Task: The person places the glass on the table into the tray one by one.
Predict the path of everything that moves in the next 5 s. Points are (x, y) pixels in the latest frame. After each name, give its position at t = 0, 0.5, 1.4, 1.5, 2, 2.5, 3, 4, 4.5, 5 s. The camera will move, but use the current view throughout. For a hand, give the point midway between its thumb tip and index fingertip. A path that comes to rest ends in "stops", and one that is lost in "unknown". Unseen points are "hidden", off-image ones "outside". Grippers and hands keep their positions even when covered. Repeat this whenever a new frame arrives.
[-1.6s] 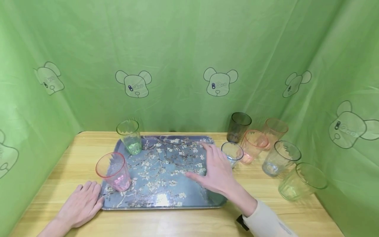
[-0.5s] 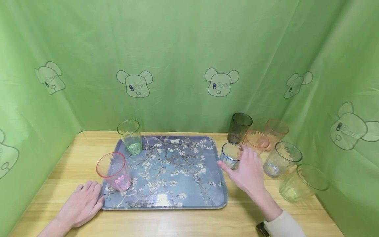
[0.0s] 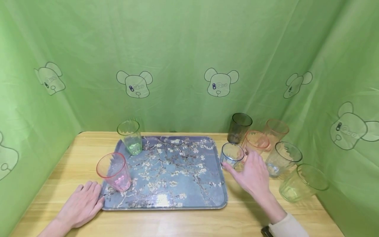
small blue glass: (231, 157) (231, 157) (231, 156) (231, 155) (229, 155) (227, 155) (226, 154) (224, 154) (217, 151) (206, 149)
right hand: (245, 155) (246, 158) (244, 157) (244, 156) (239, 157) (239, 157) (238, 154) (236, 152) (229, 148) (219, 150)

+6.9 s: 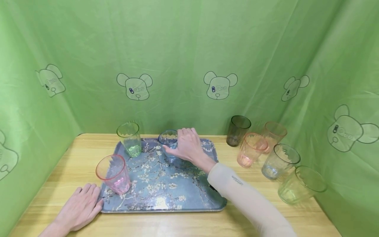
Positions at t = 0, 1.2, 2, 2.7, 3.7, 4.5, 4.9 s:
small blue glass: (170, 144) (160, 144) stops
right hand: (182, 142) (172, 142) (172, 143) (172, 145) (176, 142) (183, 142) (192, 145)

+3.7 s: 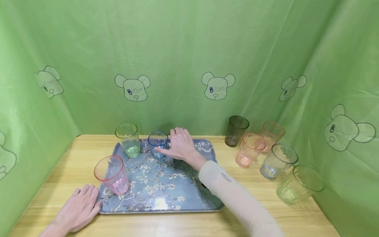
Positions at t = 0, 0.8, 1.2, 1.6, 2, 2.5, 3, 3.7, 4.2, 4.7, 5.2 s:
right hand: (175, 143) (181, 142) (190, 145) (200, 148) (212, 155) (230, 159) (247, 165) (280, 169) (312, 169) (322, 176) (321, 186)

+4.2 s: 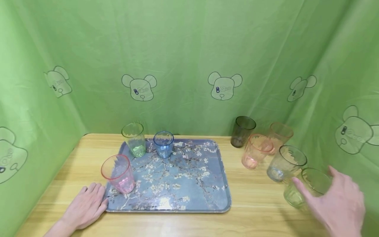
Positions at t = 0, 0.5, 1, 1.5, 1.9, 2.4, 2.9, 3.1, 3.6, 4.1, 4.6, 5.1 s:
large light green glass: (308, 188) (308, 188) (308, 188) (308, 188) (310, 189) (310, 189) (308, 188) (307, 189) (306, 191) (303, 192) (296, 193) (291, 193)
right hand: (321, 172) (333, 179) (331, 189) (328, 190) (324, 197) (320, 196) (319, 195) (318, 195) (316, 195) (312, 195) (306, 194) (300, 194)

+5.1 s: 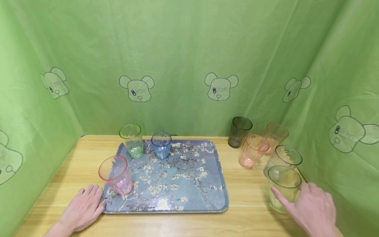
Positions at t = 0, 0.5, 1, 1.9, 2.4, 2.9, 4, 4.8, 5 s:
large light green glass: (284, 188) (272, 184) (257, 179) (230, 173) (214, 173) (200, 175) (178, 175) (161, 174) (158, 174)
right hand: (296, 192) (283, 188) (268, 178) (242, 169) (225, 173) (211, 172) (189, 172) (173, 171) (170, 171)

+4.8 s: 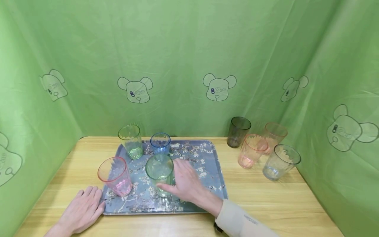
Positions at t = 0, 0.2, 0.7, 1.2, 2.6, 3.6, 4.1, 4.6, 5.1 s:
large light green glass: (160, 174) (157, 174) (153, 174) stops
right hand: (173, 172) (169, 172) (166, 173) (164, 174) (170, 172) (201, 172) (220, 172) (239, 171) (261, 171)

